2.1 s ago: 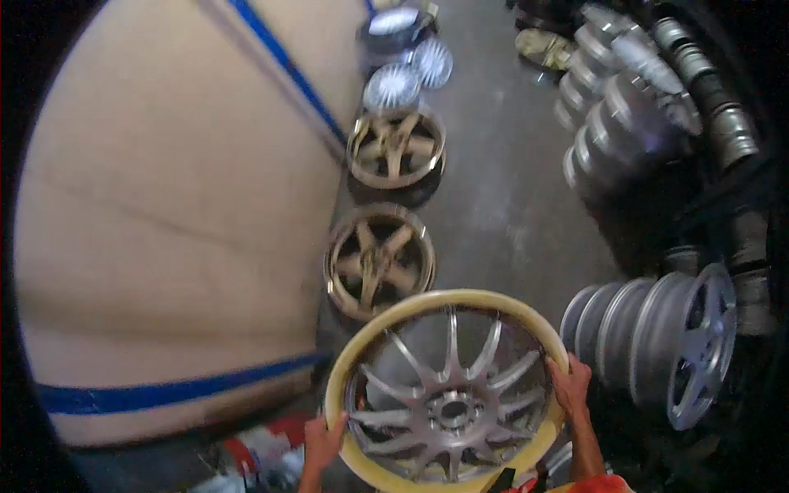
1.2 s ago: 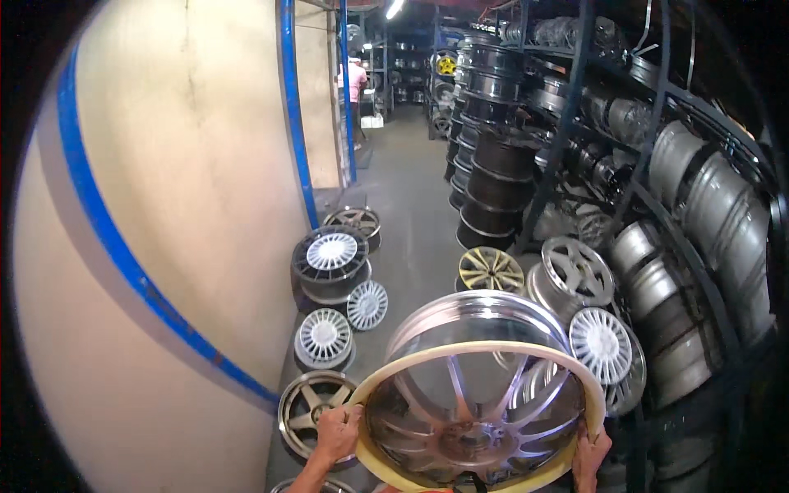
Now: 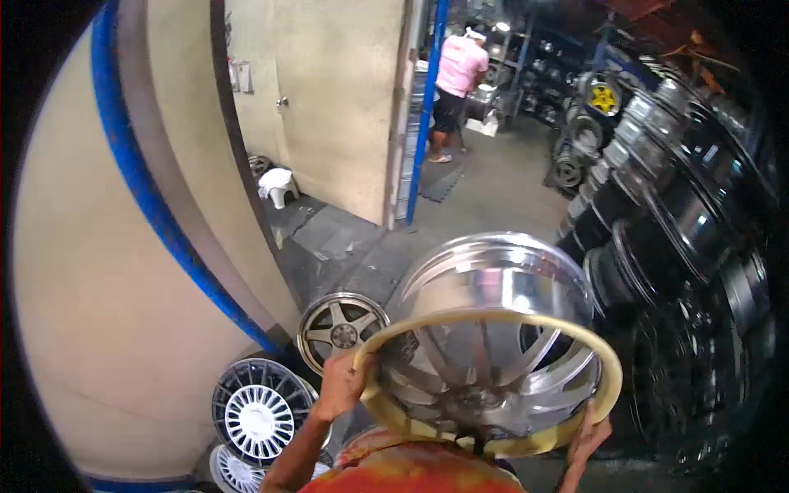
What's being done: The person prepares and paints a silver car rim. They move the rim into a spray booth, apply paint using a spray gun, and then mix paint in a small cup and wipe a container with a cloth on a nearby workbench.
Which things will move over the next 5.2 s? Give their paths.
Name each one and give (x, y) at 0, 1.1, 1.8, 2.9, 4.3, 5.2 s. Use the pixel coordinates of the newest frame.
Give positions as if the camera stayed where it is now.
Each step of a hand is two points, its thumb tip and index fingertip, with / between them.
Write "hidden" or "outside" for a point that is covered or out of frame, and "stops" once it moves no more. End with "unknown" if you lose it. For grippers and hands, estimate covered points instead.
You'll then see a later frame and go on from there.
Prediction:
silver car rim with yellow masking tape: (483, 364) (317, 157) (199, 170) (88, 240) (47, 320) (42, 317)
left hand: (370, 358)/(369, 358) (283, 186)/(283, 192) (186, 189)/(187, 202) (85, 263)/(88, 269) unknown
right hand: (590, 404)/(592, 400) (369, 120)/(370, 123) (227, 132)/(233, 135) (98, 204)/(100, 205) (44, 294)/(46, 291) (60, 308)/(60, 306)

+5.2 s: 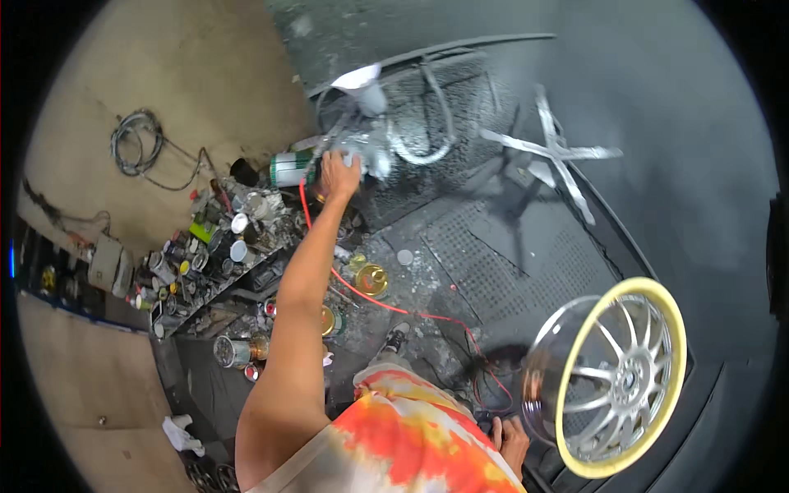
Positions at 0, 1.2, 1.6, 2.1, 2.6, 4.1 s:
spray gun with paint cup, paper strainer and red hose: (357, 117) (500, 174) (656, 320) (679, 418) (651, 427) (620, 460)
left hand: (360, 156)/(346, 155) (464, 257)/(454, 252) (566, 419)/(571, 386) (553, 468)/(574, 453) (609, 374)/(615, 366) (577, 361)/(604, 328)
right hand: (493, 423)/(497, 429) (467, 198)/(504, 193) (626, 314)/(638, 309) (652, 421)/(657, 404) (625, 427)/(626, 428) (582, 468)/(580, 471)

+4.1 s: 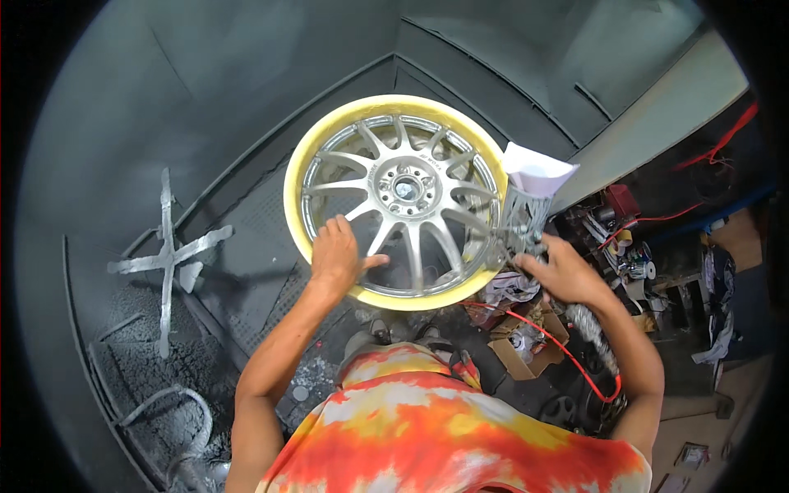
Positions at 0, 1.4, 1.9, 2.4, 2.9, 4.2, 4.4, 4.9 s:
spray gun with paint cup, paper strainer and red hose: (520, 232) (516, 176) (531, 182) (535, 184) (536, 173) (542, 157) (531, 170) (506, 191)
left hand: (383, 261)/(342, 228) (279, 250)/(288, 262) (328, 268)/(335, 272) (410, 324)/(411, 334) (340, 299)/(341, 307) (321, 264)/(324, 263) (350, 296)/(354, 294) (368, 320)/(370, 321)
right hand: (519, 259)/(521, 251) (508, 202)/(508, 197) (523, 203)/(524, 197) (530, 210)/(531, 203) (532, 197)/(533, 190) (541, 186)/(538, 174) (524, 200)/(522, 186) (494, 224)/(494, 212)

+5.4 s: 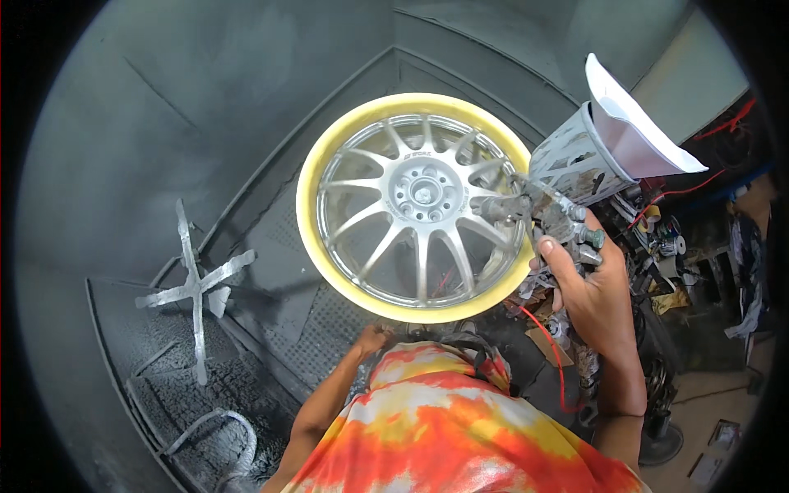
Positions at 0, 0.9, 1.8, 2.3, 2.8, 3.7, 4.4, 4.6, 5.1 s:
silver car rim with yellow masking tape: (420, 202) (425, 201) (419, 202) (430, 207) (435, 202) (423, 197) (422, 199) (438, 216) (498, 252)
spray gun with paint cup, paper strainer and red hose: (557, 206) (613, 223) (422, 216) (350, 150) (390, 76) (617, 170) (615, 242) (630, 270) (614, 304)
left hand: (391, 330)/(392, 333) (343, 272)/(341, 266) (434, 321)/(438, 321) (401, 317)/(404, 316) (390, 313)/(394, 313) (364, 292)/(381, 292) (440, 299)/(458, 296) (520, 325)/(526, 323) (607, 384)/(596, 385)
right hand: (545, 241)/(546, 232) (615, 253)/(611, 230) (434, 257)/(439, 232) (359, 187)/(372, 175) (390, 105)/(401, 102) (611, 197)/(609, 185) (615, 285)/(601, 255) (626, 305)/(616, 281) (608, 337)/(605, 320)

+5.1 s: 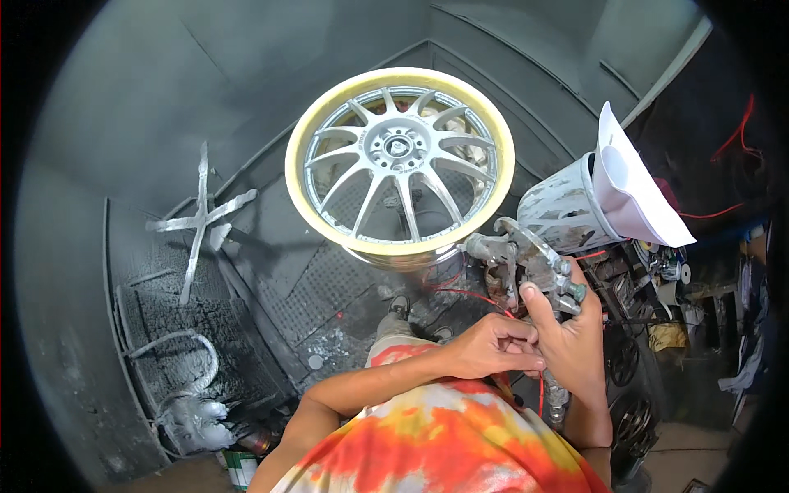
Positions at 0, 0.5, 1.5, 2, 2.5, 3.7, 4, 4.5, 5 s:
silver car rim with yellow masking tape: (399, 165) (401, 156) (395, 160) (395, 162) (393, 162) (393, 159) (384, 155) (370, 150) (402, 163)
spray gun with paint cup, paper strainer and red hose: (540, 249) (585, 223) (551, 227) (565, 210) (561, 205) (517, 194) (464, 200) (440, 217) (452, 204)
left hand: (539, 363)/(529, 363) (445, 252)/(460, 256) (307, 219)/(316, 226) (282, 198)/(291, 209) (285, 206)/(296, 214) (293, 211)/(315, 220) (332, 241)/(345, 240) (396, 259)/(409, 264) (354, 269)/(359, 270)
right hand: (529, 286)/(531, 270) (569, 250)/(571, 242) (537, 246)/(537, 236) (549, 231)/(552, 224) (544, 229)/(546, 218) (506, 222)/(508, 216) (452, 231)/(459, 218) (432, 257)/(441, 238) (447, 234)/(453, 222)

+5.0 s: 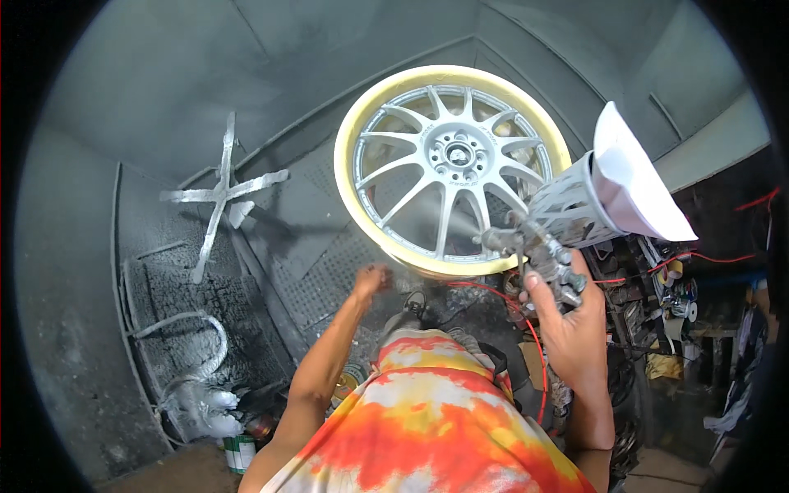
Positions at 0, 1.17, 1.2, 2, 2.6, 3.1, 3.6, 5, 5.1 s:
spray gun with paint cup, paper strainer and red hose: (542, 246) (504, 274) (503, 274) (515, 266) (549, 241) (536, 255) (524, 271) (622, 231) (620, 226)
left hand: (386, 267)/(391, 268) (451, 289)/(456, 290) (444, 287)/(448, 289) (416, 268)/(418, 268) (390, 264)/(397, 262) (410, 264)/(412, 269) (458, 287)/(461, 292) (442, 276)/(451, 277) (440, 276)/(449, 278)
right hand: (535, 277)/(539, 264) (495, 304)/(500, 287) (494, 303)/(500, 286) (506, 297)/(512, 280) (539, 273)/(545, 260) (525, 289)/(532, 272) (514, 307)/(521, 286) (607, 250)/(608, 243) (605, 246)/(605, 239)

